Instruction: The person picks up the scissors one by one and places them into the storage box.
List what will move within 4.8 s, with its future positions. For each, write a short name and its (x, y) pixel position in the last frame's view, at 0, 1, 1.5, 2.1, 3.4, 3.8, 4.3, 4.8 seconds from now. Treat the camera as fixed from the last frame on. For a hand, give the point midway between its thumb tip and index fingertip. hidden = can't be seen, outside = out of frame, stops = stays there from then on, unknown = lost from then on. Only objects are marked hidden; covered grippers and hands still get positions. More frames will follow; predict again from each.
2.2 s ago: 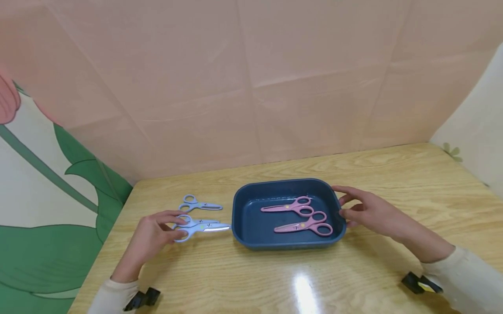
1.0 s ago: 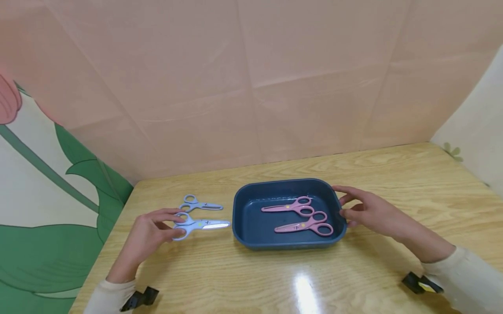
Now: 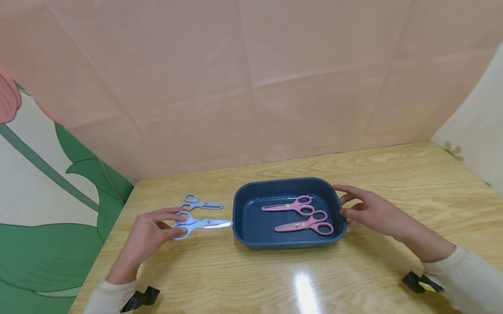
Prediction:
light blue scissors: (200, 224) (215, 219) (222, 218) (234, 216) (249, 217) (250, 218) (254, 221) (256, 223)
left hand: (195, 227) (209, 220) (217, 219) (227, 218) (242, 217) (244, 218) (249, 220) (252, 222)

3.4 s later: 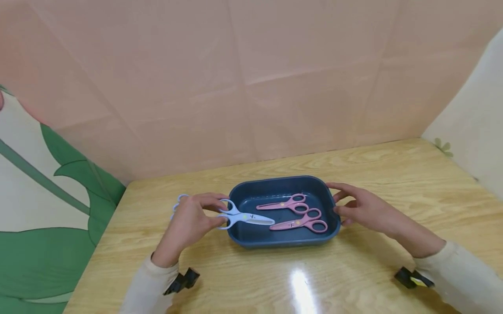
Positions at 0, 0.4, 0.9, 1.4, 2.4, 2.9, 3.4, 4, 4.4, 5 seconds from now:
light blue scissors: (244, 217) (244, 218) (248, 221) (251, 223) (254, 224) (259, 225) (262, 225) (265, 226) (266, 231) (266, 231)
left hand: (237, 217) (238, 217) (244, 220) (247, 222) (251, 222) (255, 224) (256, 224) (259, 227) (257, 218) (228, 202)

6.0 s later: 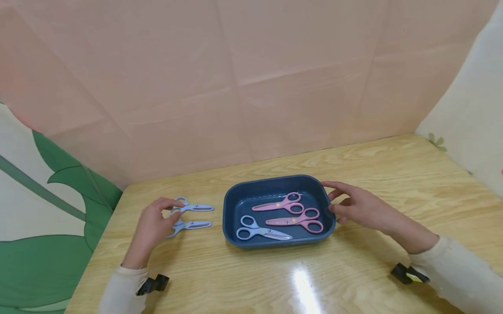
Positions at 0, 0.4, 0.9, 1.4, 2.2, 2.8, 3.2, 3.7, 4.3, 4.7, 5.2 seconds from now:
left hand: (191, 209) (186, 217) (183, 225) (184, 228) (189, 234) (188, 226) (189, 225) (192, 225) stops

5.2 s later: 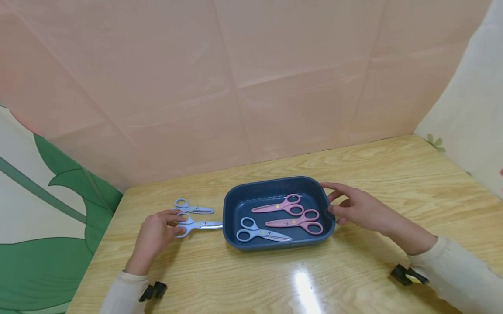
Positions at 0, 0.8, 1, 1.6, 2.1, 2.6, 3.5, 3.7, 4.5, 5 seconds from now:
light blue scissors: (196, 225) (196, 222) (196, 221) (195, 221) (193, 219) (192, 217) (191, 215) (193, 215) (199, 215) (206, 214)
left hand: (194, 226) (193, 224) (193, 224) (192, 223) (189, 221) (188, 220) (188, 218) (189, 218) (194, 219) (202, 216)

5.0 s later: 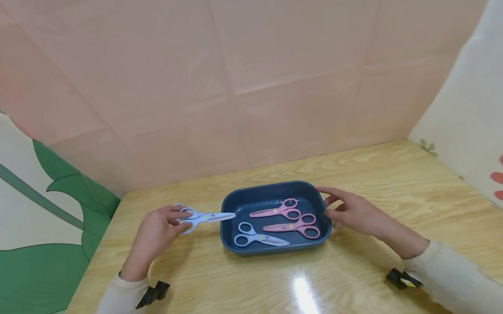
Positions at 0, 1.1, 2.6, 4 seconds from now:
light blue scissors: (204, 218) (219, 217) (236, 219) (245, 221)
left hand: (200, 221) (216, 220) (232, 216) (242, 221)

